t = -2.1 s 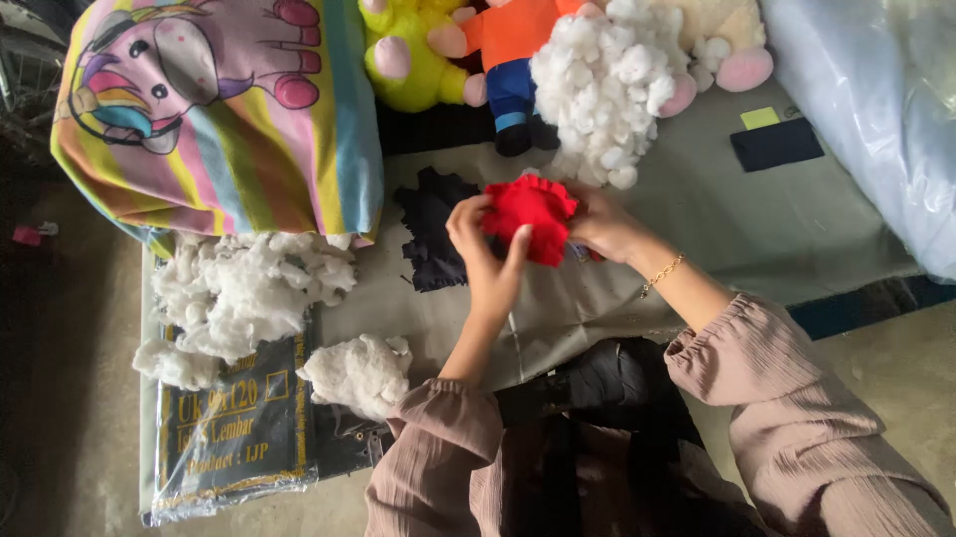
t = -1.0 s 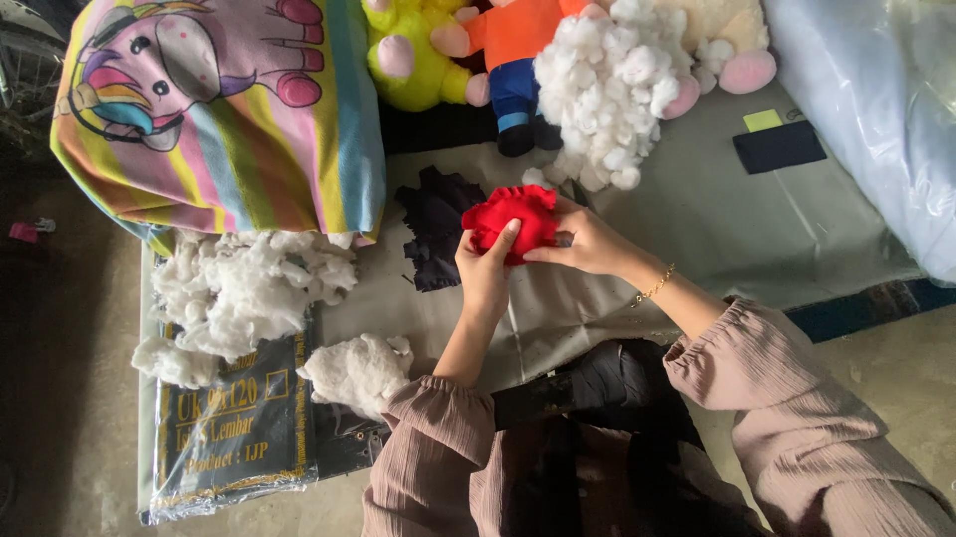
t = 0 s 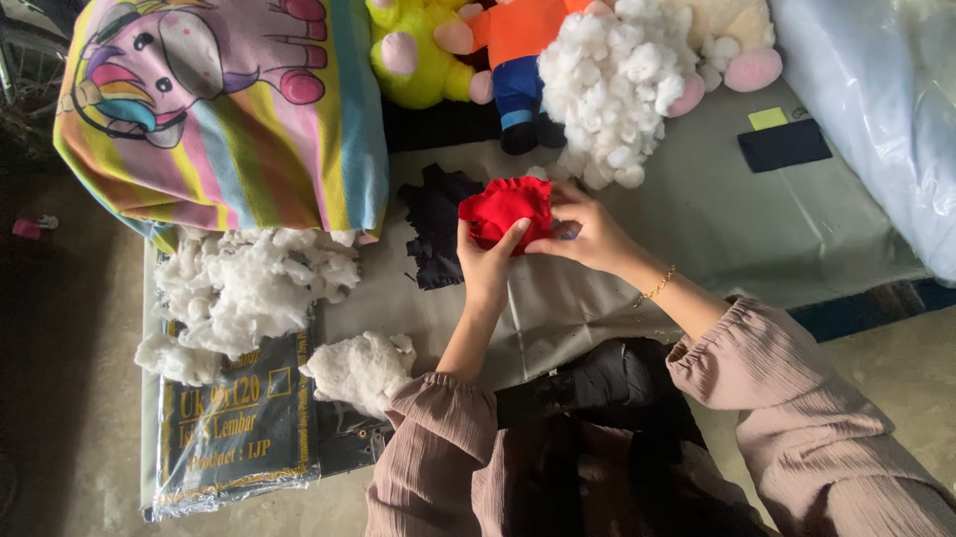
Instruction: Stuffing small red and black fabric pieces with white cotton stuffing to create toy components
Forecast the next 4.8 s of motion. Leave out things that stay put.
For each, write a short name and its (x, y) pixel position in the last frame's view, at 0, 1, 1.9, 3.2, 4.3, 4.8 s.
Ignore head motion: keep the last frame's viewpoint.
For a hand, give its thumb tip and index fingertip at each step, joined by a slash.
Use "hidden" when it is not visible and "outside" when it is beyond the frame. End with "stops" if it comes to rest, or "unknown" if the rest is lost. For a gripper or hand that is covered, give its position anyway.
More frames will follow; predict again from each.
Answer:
red fabric piece: (508, 212) (516, 213) (516, 215) (516, 206) (519, 202) (527, 204)
left hand: (532, 216)/(492, 197) (533, 215)/(518, 226) (538, 218)/(520, 234) (522, 217)/(511, 219) (547, 235)/(532, 229) (548, 239)/(536, 233)
right hand: (522, 249)/(530, 224) (534, 250)/(539, 241) (526, 245)/(530, 233) (534, 259)/(540, 224) (534, 257)/(544, 249) (535, 238)/(556, 243)

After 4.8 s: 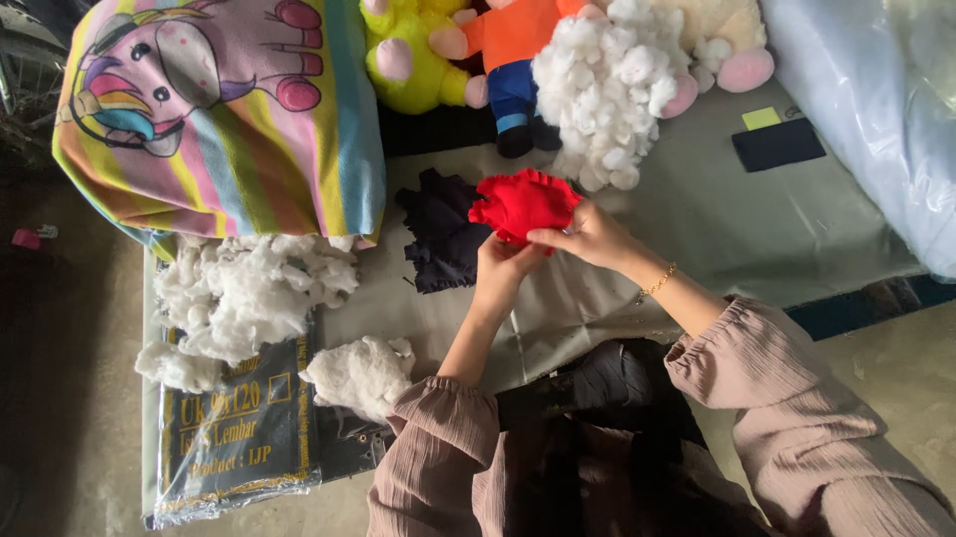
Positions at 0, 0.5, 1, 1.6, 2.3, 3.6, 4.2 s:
red fabric piece: (524, 206) (516, 211) (515, 213) (519, 217) (490, 211) (539, 214) (531, 217)
left hand: (546, 241)/(534, 235) (532, 213)/(521, 223) (530, 214)/(521, 224) (542, 218)/(529, 219) (517, 218)/(500, 214) (537, 224)/(531, 225) (521, 218)/(520, 227)
right hand: (532, 239)/(554, 244) (530, 248)/(534, 242) (531, 225)/(540, 222) (537, 221)/(549, 230) (562, 185)/(556, 194) (533, 223)/(554, 226) (536, 233)/(556, 241)

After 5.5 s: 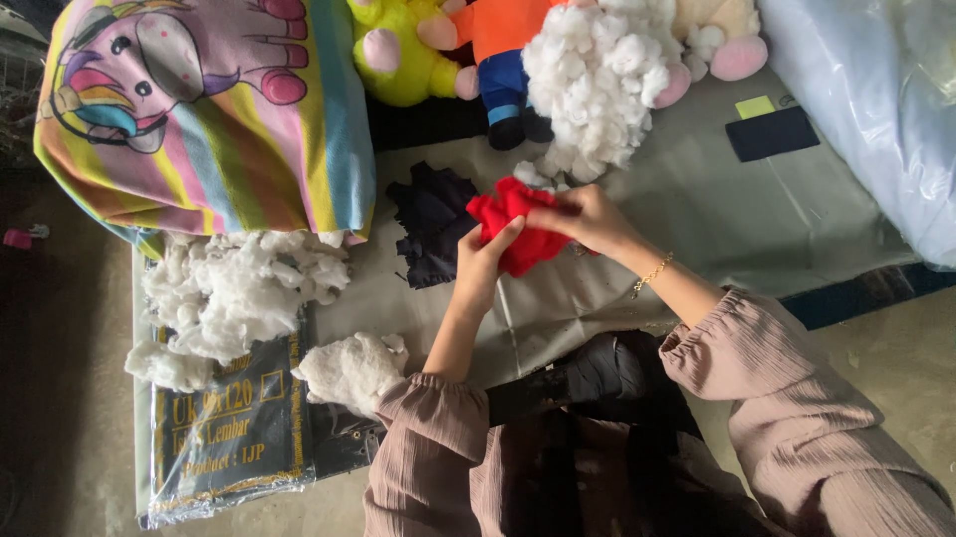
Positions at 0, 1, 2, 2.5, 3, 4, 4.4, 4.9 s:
red fabric piece: (521, 225) (485, 222) (513, 243) (513, 243) (513, 243) (512, 236) (515, 225) (516, 224)
small white cotton tuft: (562, 167) (557, 173) (518, 220) (533, 217) (529, 210) (563, 195) (563, 215) hidden
left hand: (529, 212)/(520, 227) (472, 203)/(463, 204) (516, 226)/(502, 208) (530, 231)/(520, 212) (512, 222)/(508, 211) (531, 273)/(524, 225) (505, 220)/(487, 198) (508, 219)/(505, 228)
right hand: (523, 219)/(547, 232) (540, 183)/(544, 168) (531, 248)/(509, 201) (528, 227)/(529, 220) (529, 212)/(524, 214) (558, 196)/(547, 186) (518, 230)/(521, 220) (519, 224)/(533, 225)

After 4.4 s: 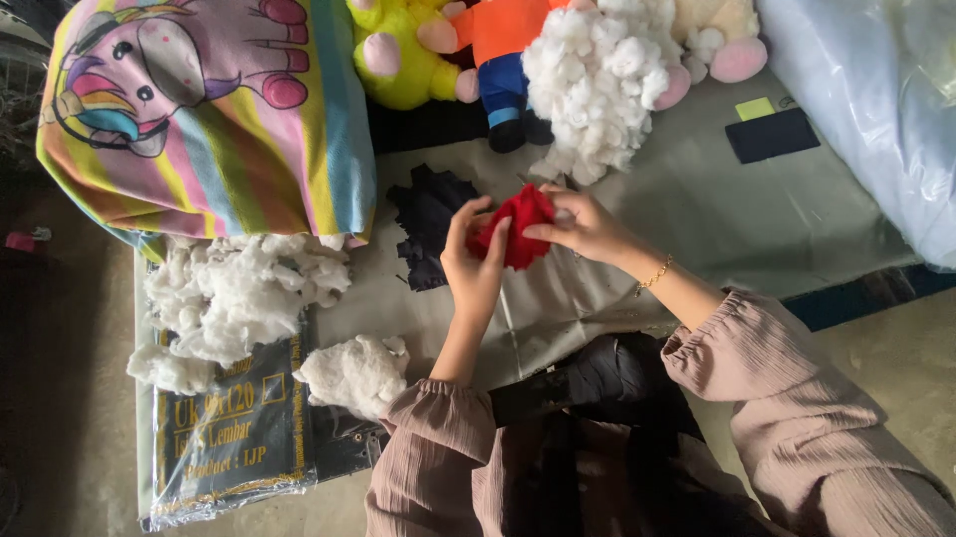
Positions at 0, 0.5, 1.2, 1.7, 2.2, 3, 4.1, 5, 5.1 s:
red fabric piece: (515, 227) (516, 226) (521, 236) (522, 239) (528, 238) (535, 246) (545, 246) stops
small white cotton tuft: (563, 216) hidden hidden hidden hidden hidden (578, 166) (558, 172) (553, 178)
left hand: (505, 221)/(487, 200) (508, 220)/(505, 229) (512, 217)/(507, 228) (531, 229)/(513, 226) (514, 225)/(515, 205) (520, 229)/(520, 230) (534, 233)/(534, 235) stops
right hand: (518, 231)/(521, 221) (519, 225)/(533, 226) (533, 216)/(543, 224) (524, 226)/(529, 227) (531, 220)/(530, 220) (534, 216)/(534, 229) (572, 157)/(585, 136) (553, 182)/(565, 160) (541, 202)/(547, 182)

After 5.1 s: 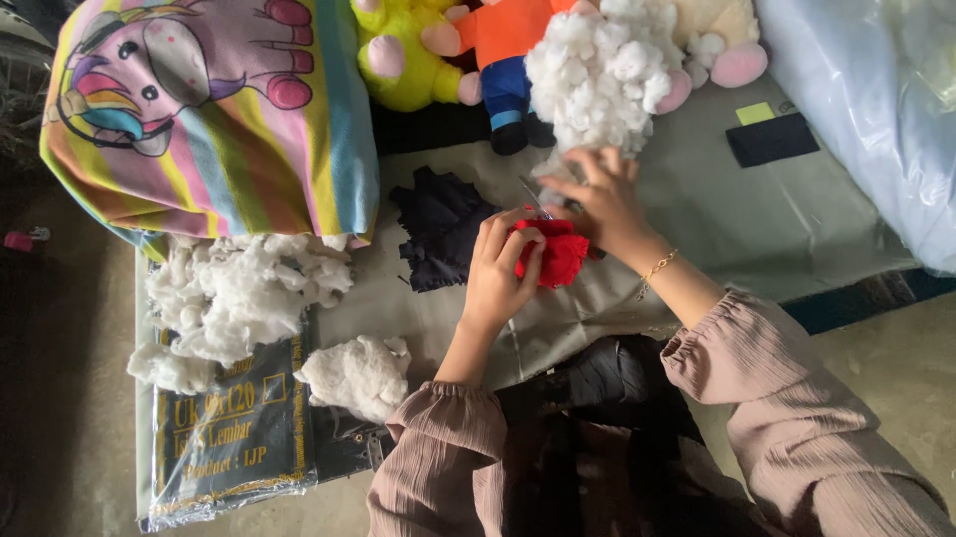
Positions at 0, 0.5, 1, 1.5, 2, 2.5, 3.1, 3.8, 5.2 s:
small white cotton tuft: (556, 180) (559, 194) (547, 208) (545, 220) (545, 222) (543, 225) (549, 229) hidden hidden
right hand: (544, 204)/(549, 185) (567, 203)/(557, 198) (551, 218)/(542, 187) (546, 221)/(536, 213) (549, 233)/(543, 225) (541, 225)/(532, 219) (547, 238)/(547, 222) (545, 247)/(532, 222) (530, 247)/(530, 237)

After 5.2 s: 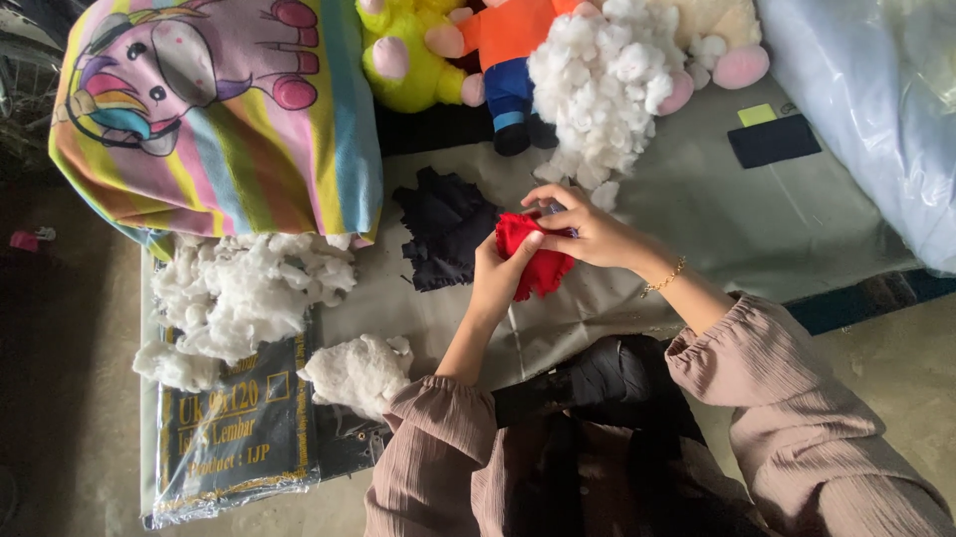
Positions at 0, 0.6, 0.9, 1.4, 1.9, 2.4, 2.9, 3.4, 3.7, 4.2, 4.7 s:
left hand: (549, 230)/(537, 239) (533, 221)/(528, 232) (546, 227)/(530, 228) (552, 241)/(533, 248) (541, 228)/(527, 225) (533, 230)/(522, 226) (542, 225)/(532, 234) (528, 222)/(522, 223) stops
right hand: (531, 246)/(532, 237) (538, 234)/(546, 223) (536, 250)/(549, 222) (538, 249)/(519, 239) (538, 221)/(544, 218) (540, 220)/(528, 248) (544, 224)/(521, 228) (522, 245)/(528, 234) (522, 251)/(523, 217) (522, 245)/(523, 228) (527, 248)/(528, 238)

